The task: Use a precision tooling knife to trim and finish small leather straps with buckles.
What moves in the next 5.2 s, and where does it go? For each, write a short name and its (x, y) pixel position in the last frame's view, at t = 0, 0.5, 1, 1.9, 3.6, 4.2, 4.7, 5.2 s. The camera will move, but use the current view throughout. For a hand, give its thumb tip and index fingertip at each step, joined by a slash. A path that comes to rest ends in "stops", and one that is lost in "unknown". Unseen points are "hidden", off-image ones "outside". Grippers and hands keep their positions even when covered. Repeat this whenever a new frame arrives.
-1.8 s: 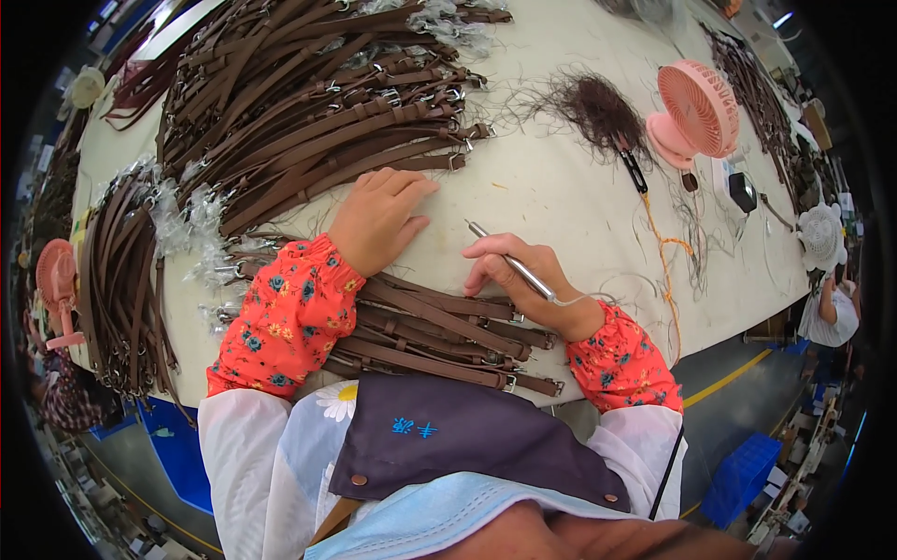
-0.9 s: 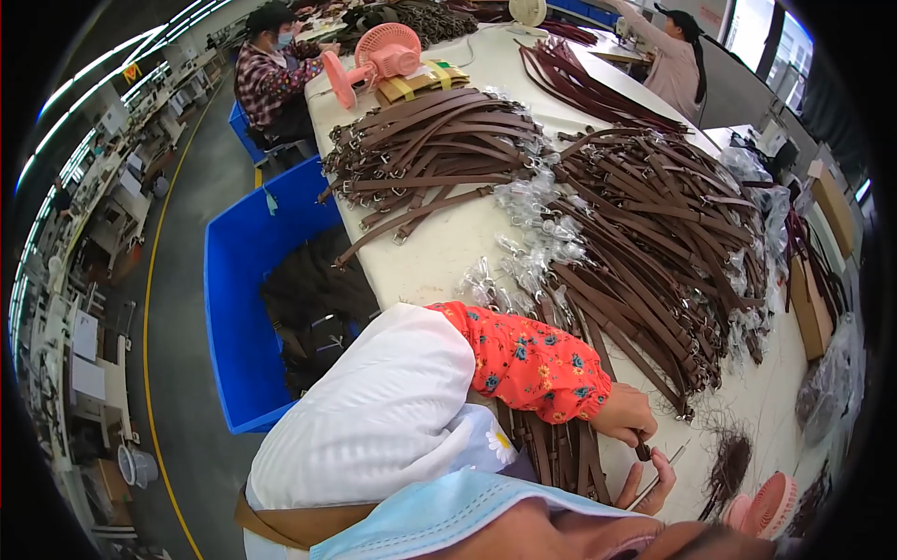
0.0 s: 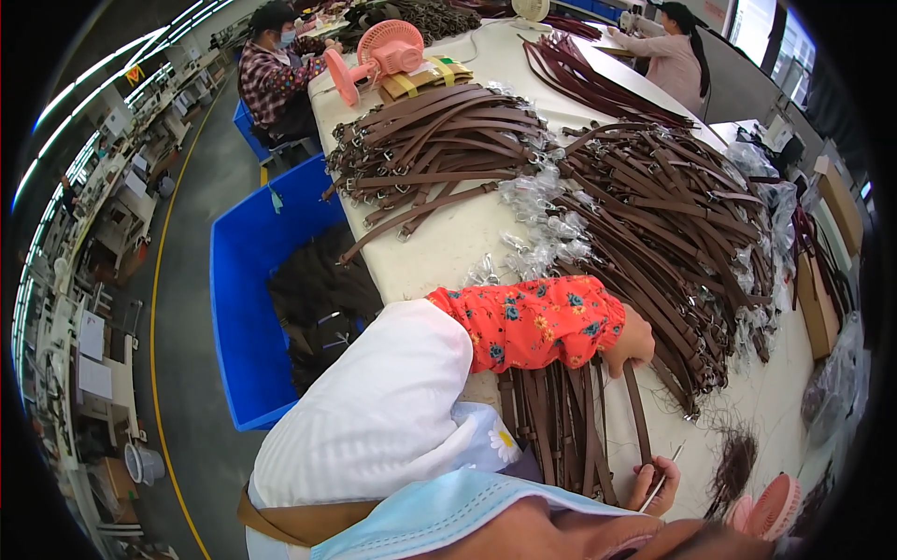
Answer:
silver pen-shaped trimming tool: (660, 482) (659, 485) (641, 481) (656, 484) (650, 484) (652, 487) (651, 484) hidden
brown leather strap with buckle: (631, 378) (649, 357) (592, 354) (608, 369) stops
left hand: (611, 384)/(627, 368) (664, 315)/(661, 289) (621, 460)/(633, 448) (602, 435)/(617, 428) (619, 437)/(624, 428) (618, 429)/(632, 420) (621, 431)/(620, 426) (618, 434)/(615, 429)
right hand: (649, 467)/(660, 457) (650, 469)/(660, 460) (631, 465)/(640, 457) (655, 470)/(659, 452) (643, 467)/(628, 461) stops

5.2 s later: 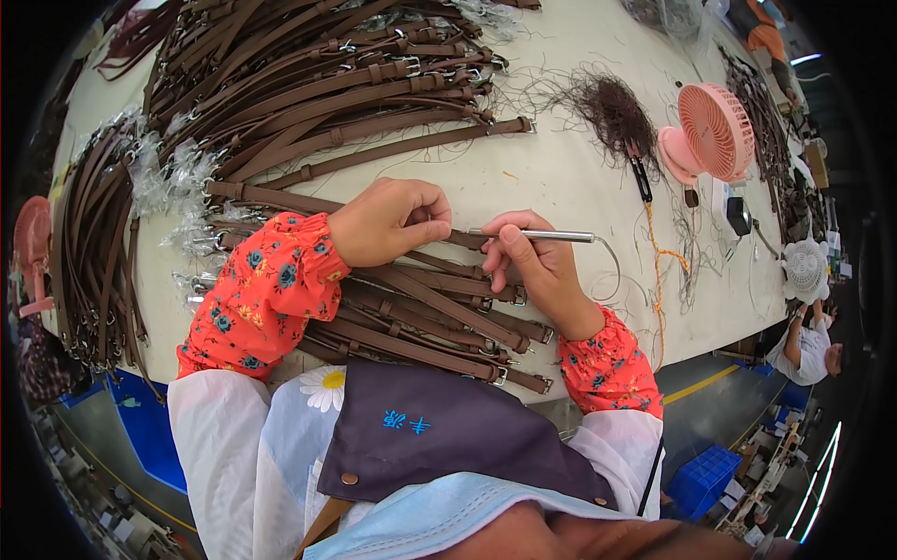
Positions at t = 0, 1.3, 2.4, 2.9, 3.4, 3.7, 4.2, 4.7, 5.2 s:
silver pen-shaped trimming tool: hidden (544, 227) (539, 229) (540, 230) (540, 232) (537, 231) (541, 232) (544, 233) (517, 252)
brown leather strap with buckle: (341, 209) (344, 211) (349, 211) (348, 211) (350, 212) (350, 212) (350, 212) (333, 207) (368, 260)
left hand: (442, 229)/(435, 228) (442, 243)/(446, 224) (448, 234)/(444, 221) (439, 259)/(439, 240) (445, 241)/(444, 228) (447, 238)/(444, 224) (448, 239)/(445, 224) (435, 204)/(431, 189) (405, 178)/(428, 146)

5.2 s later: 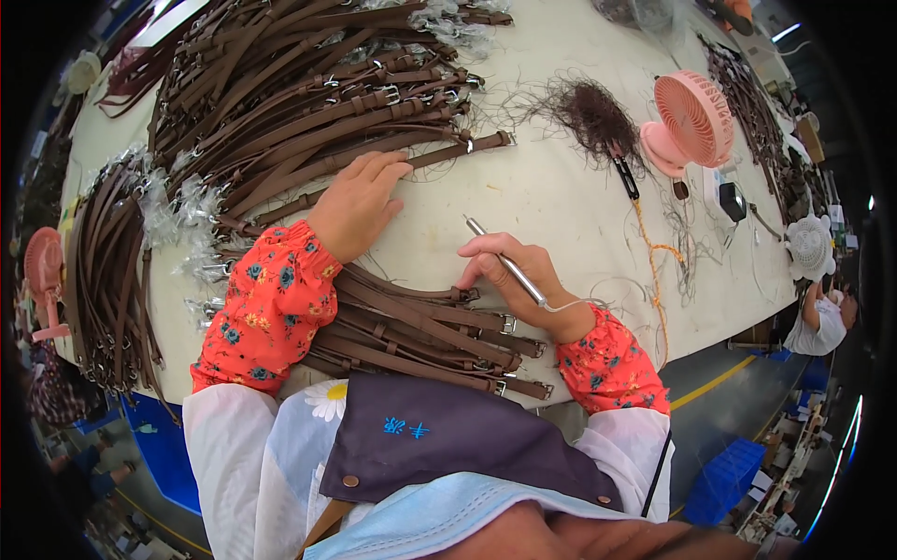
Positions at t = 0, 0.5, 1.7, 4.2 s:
silver pen-shaped trimming tool: (507, 262) (527, 233) (507, 239) (525, 236)
brown leather strap with buckle: (371, 176) (392, 196) (339, 229) (343, 231)
left hand: (398, 201)/(417, 169) (410, 210)/(404, 188) (455, 246)/(458, 227) (444, 238)/(442, 233)
right hand: (480, 261)/(466, 251) (492, 241)/(494, 222) (478, 252)/(477, 233) (497, 235)/(477, 245)

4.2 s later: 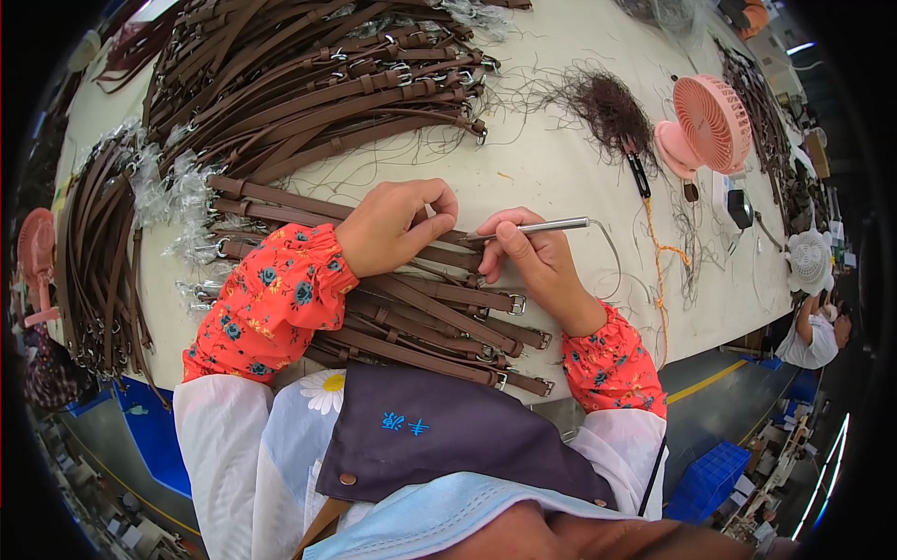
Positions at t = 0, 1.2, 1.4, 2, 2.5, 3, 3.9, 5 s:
left hand: (448, 224)/(447, 219) (448, 232)/(444, 225) (448, 230)/(444, 222) (440, 236)/(440, 224) (441, 251)/(446, 227) (443, 237)/(437, 227) (445, 228)/(440, 217) (444, 222)/(439, 210)
right hand: (505, 224)/(483, 233) (504, 223)/(482, 231) (504, 224)/(482, 232) (524, 215)/(498, 213) (503, 226)/(484, 210) (524, 215)/(491, 219) (508, 223)/(480, 232) (509, 222)/(482, 227)

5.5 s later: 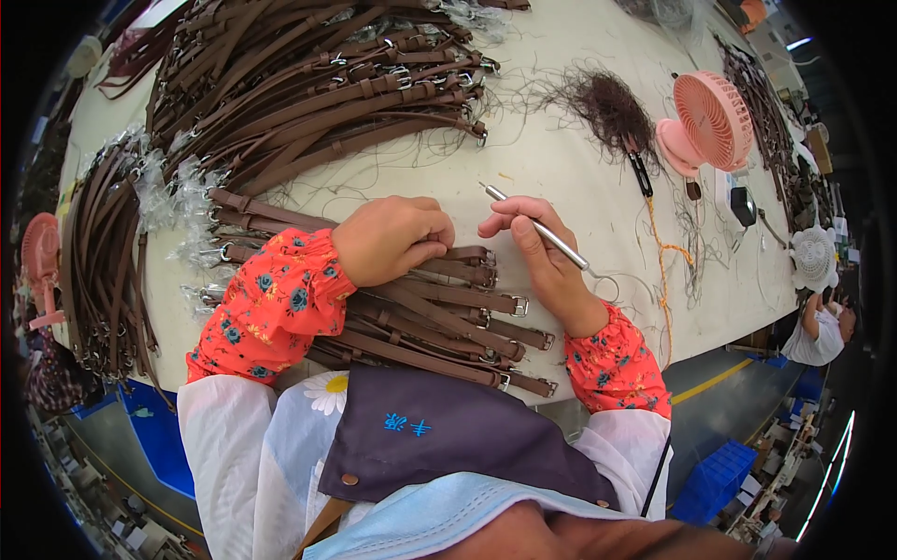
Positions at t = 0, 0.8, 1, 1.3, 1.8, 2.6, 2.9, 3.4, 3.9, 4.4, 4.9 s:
silver pen-shaped trimming tool: (538, 227) (544, 242) (557, 224) (517, 232) (531, 221) (516, 233) (509, 234) (555, 214) (545, 221) stops
brown leather strap with buckle: hidden (331, 140) (346, 203) (348, 199) (376, 184) (365, 207) (365, 208) (351, 205) stops
left hand: (436, 234)/(438, 226) (392, 142)/(405, 124) (442, 228)/(461, 215) (453, 228)/(463, 205) (288, 108)/(269, 113) (416, 222)/(414, 211) (404, 227)/(413, 198) (447, 234)/(441, 222) (453, 228)/(450, 211) (455, 227)/(449, 211) (450, 214)/(447, 201)
right hand: (516, 222)/(494, 209) (514, 241)/(497, 222) (534, 214)/(522, 196) (485, 240)/(486, 218) (502, 225)/(504, 203) (488, 242)/(490, 217) (485, 244)/(485, 224) (536, 210)/(511, 195) (519, 215)/(493, 227) stops

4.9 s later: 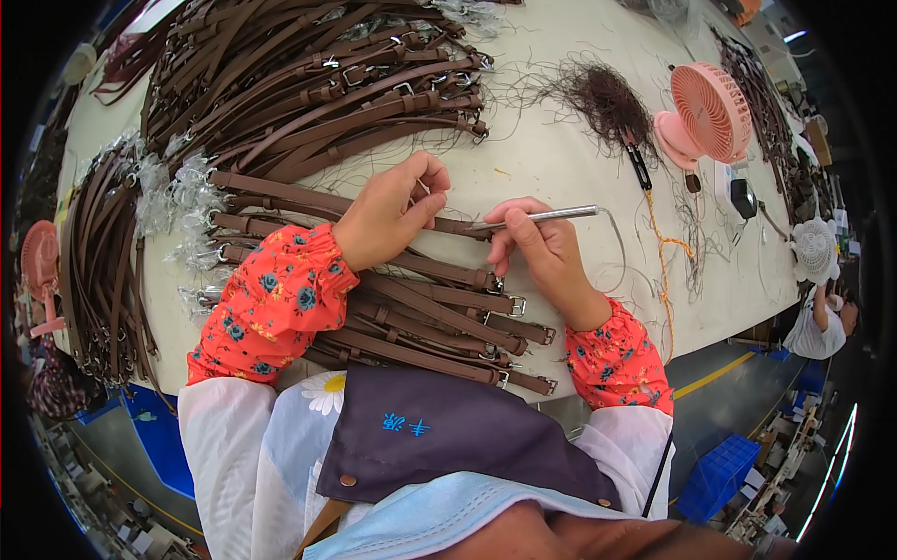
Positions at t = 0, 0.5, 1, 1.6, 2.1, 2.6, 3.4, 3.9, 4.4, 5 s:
silver pen-shaped trimming tool: (540, 216) (540, 215) (546, 214) (553, 213) (553, 211) (538, 218) (535, 219) (535, 216) (535, 217) (521, 233)
brown leather strap with buckle: (346, 206) (348, 207) (348, 206) (348, 191) (346, 208) (344, 209) (344, 209) (345, 210) (346, 212) (335, 243)
left hand: (447, 210)/(444, 198) (448, 217)/(447, 211) (450, 217)/(448, 209) (444, 229)/(442, 219) (448, 235)/(454, 219) (448, 222)/(441, 217) (449, 213)/(444, 206) (446, 223)/(446, 216) (450, 225)/(445, 218) (425, 269)/(432, 263)

